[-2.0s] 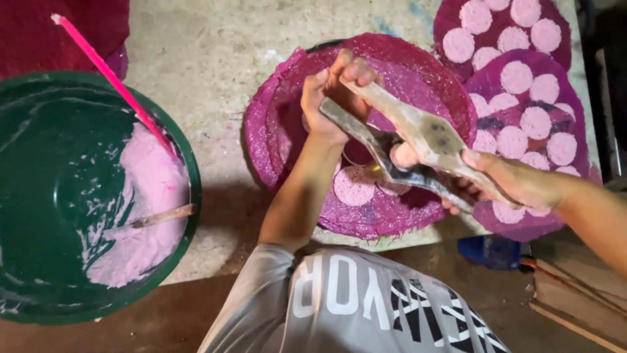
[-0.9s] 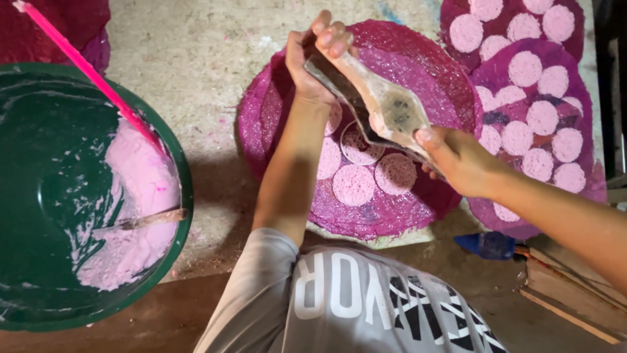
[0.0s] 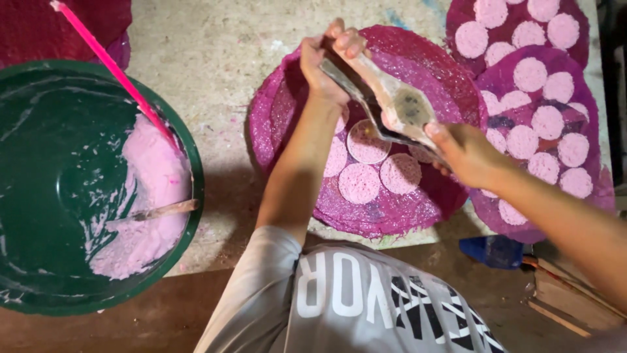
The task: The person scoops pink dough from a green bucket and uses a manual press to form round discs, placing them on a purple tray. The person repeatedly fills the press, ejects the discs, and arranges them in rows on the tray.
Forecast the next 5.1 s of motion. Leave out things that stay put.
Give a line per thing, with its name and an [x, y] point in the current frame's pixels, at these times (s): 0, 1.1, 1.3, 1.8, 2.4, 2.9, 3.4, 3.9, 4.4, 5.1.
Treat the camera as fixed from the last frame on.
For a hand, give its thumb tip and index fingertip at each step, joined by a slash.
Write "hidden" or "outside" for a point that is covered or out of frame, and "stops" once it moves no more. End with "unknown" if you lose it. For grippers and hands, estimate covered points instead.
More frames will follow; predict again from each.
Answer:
wooden dough press with brass barrel: [397, 108] [496, 181] [504, 183] [521, 176] [424, 94] [415, 94] [400, 90] [416, 81] [434, 79] [502, 140]
white ring mold: [369, 141] [369, 143] [378, 127] [393, 110] [386, 116] stops
left hand: [319, 36]/[334, 38] [377, 169]/[356, 115] [385, 153]/[367, 96] [399, 107]/[386, 72] [333, 12]/[361, 24] [334, 29]/[351, 44] [324, 13]/[346, 34] [340, 3]/[360, 23] [379, 44]/[394, 81] [366, 140]/[376, 108]
right hand: [431, 127]/[436, 160] [514, 239]/[460, 191] [522, 239]/[465, 192] [541, 241]/[488, 193] [464, 93]/[459, 145] [451, 97]/[461, 141] [436, 98]/[438, 140] [453, 89]/[456, 126] [474, 95]/[463, 128] [517, 176]/[471, 173]

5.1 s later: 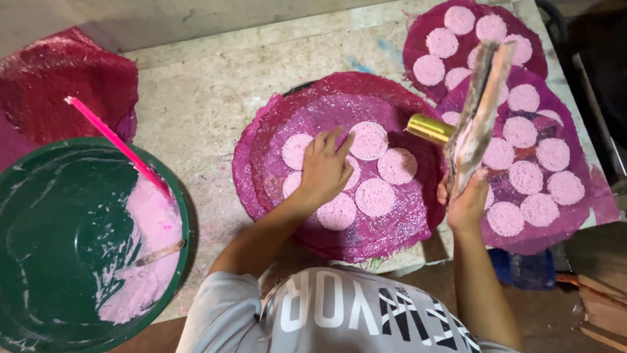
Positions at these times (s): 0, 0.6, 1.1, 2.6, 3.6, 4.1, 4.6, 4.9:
wooden dough press with brass barrel: [468, 142] [488, 155] [498, 157] [488, 163] [485, 162] [366, 214] outside outside
white ring mold: [367, 141] [367, 141] [367, 141] [364, 137] [361, 123] [325, 117] stops
left hand: [346, 162]/[350, 133] [351, 149]/[354, 115] [371, 153]/[387, 137] [371, 157]/[378, 137] [370, 146]/[352, 99] [358, 226]/[370, 202] outside outside
right hand: [488, 172]/[450, 178] [501, 191]/[460, 190] [506, 196]/[465, 190] [496, 200]/[455, 197] [495, 201]/[458, 196] [396, 255]/[414, 230] outside outside

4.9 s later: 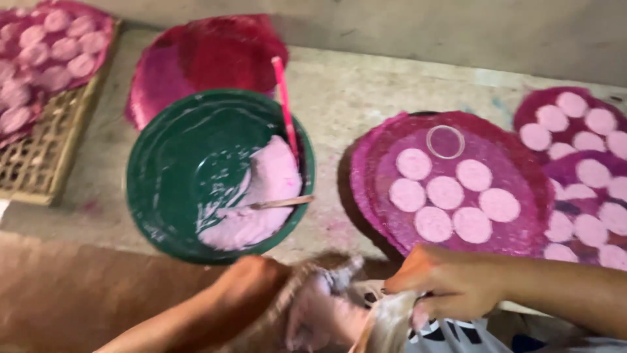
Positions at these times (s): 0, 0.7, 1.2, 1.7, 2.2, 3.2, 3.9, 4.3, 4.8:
wooden dough press with brass barrel: [338, 312] [125, 207] [148, 209] [143, 200] [172, 201] [117, 181] [146, 169] [182, 180] [160, 198]
wooden-handled knife: [279, 203] [257, 198] [276, 190] [255, 215] [273, 168] [231, 188] [244, 183] [254, 165] [240, 183]
left hand: [269, 298]/[274, 295] [154, 213]/[150, 206] [155, 198]/[134, 189] [157, 194]/[110, 175] [183, 211]/[144, 165] [140, 188]/[127, 171] [160, 176]/[138, 153] [182, 187]/[141, 150] [172, 206]/[142, 162]
right hand: [417, 326]/[411, 305] [273, 208]/[268, 198] [281, 197]/[277, 187] [260, 227]/[243, 219] [270, 173]/[256, 162] [249, 208]/[224, 188] [241, 206]/[223, 185] [231, 178]/[227, 167] [225, 197]/[215, 182]

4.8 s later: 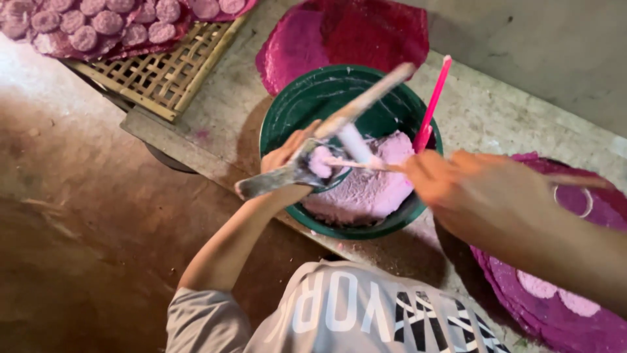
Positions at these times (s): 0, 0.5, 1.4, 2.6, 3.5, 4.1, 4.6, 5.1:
wooden dough press with brass barrel: [319, 155] [318, 159] [296, 120] [511, 206] [611, 298] outside outside outside
white ring mold: [572, 200] [572, 200] [572, 200] [572, 200] [572, 200] [572, 200] [572, 200] [530, 250]
wooden-handled knife: [392, 168] [391, 173] [364, 177] [388, 191] stops
purple mesh sheet with dough discs: [554, 260] [554, 260] [554, 260] [554, 260] [554, 260] [533, 239] [577, 239] [625, 236]
round tray stacked with magenta mesh sheets: [556, 250] [556, 250] [556, 250] [556, 250] [556, 250] [528, 233] [559, 238] [595, 234]
left hand: [327, 167]/[318, 116] [331, 164]/[314, 114] [310, 135]/[293, 101] [444, 245]/[469, 226] [562, 299]/[583, 290] [479, 178]/[481, 165] [480, 234]/[473, 207] [524, 272]/[529, 215]
right hand: [434, 182]/[422, 164] [441, 190]/[427, 168] [389, 196]/[375, 171] [568, 197]/[542, 145] outside/[597, 304] outside/[612, 322] outside/[610, 306] outside/[612, 321]

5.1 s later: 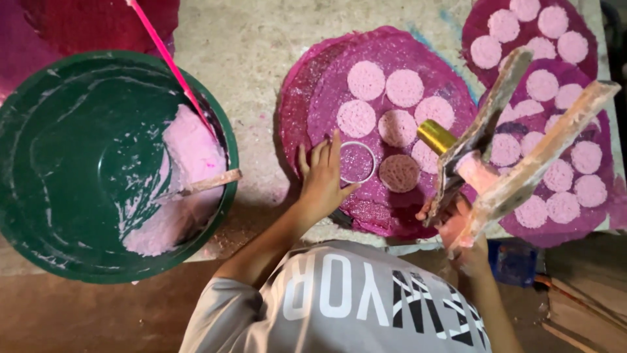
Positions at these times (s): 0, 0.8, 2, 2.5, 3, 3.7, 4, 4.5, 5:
wooden dough press with brass barrel: [475, 175] [412, 133] [370, 122] [375, 115] [383, 112] [401, 66] [249, 33] [222, 62] [222, 62]
white ring mold: [354, 163] [360, 149] [360, 149] [360, 149] [360, 149] [309, 197] [266, 211] [262, 215] hidden
left hand: [360, 186]/[333, 131] [323, 91]/[335, 62] [290, 66]/[304, 64] [293, 61]/[311, 58] [314, 98]/[321, 80] [320, 220]/[286, 164] [283, 227]/[243, 188] [284, 208]/[278, 180] [309, 130]/[299, 104]
right hand: [463, 241]/[443, 189] [454, 130]/[430, 161] [402, 134]/[409, 168] [411, 124]/[418, 154] [430, 150]/[396, 143] [409, 119]/[387, 119] [256, 73]/[283, 57] [281, 99]/[285, 63] [462, 117]/[463, 110]

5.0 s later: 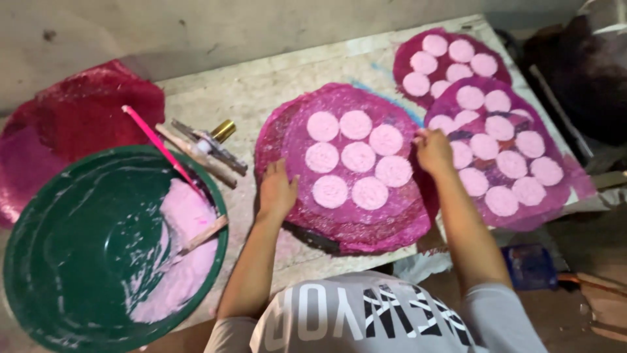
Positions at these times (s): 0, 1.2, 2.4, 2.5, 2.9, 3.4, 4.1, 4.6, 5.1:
wooden dough press with brass barrel: [206, 147] [206, 147] [224, 141] [223, 141] [283, 86] [346, 165] [337, 156] [324, 150] [332, 144]
white ring mold: hidden [276, 244] [277, 252] [279, 254] [315, 210] [338, 178] stops
purple mesh sheet with dough discs: [357, 157] [485, 69] [412, 74] stops
left hand: [296, 176]/[283, 158] [410, 64]/[413, 47] [265, 240]/[263, 240] [260, 244]/[258, 246] [301, 210]/[299, 202] [254, 130]/[293, 113] [266, 143]/[280, 149] [252, 136]/[270, 141] [266, 128]/[281, 133]
right hand: [417, 138]/[417, 132] [549, 28]/[555, 27] [236, 160]/[242, 134] [234, 160]/[241, 137] [311, 125]/[297, 113] [392, 157]/[390, 195] [367, 151]/[393, 179] [354, 150]/[373, 170] [366, 140]/[388, 162]

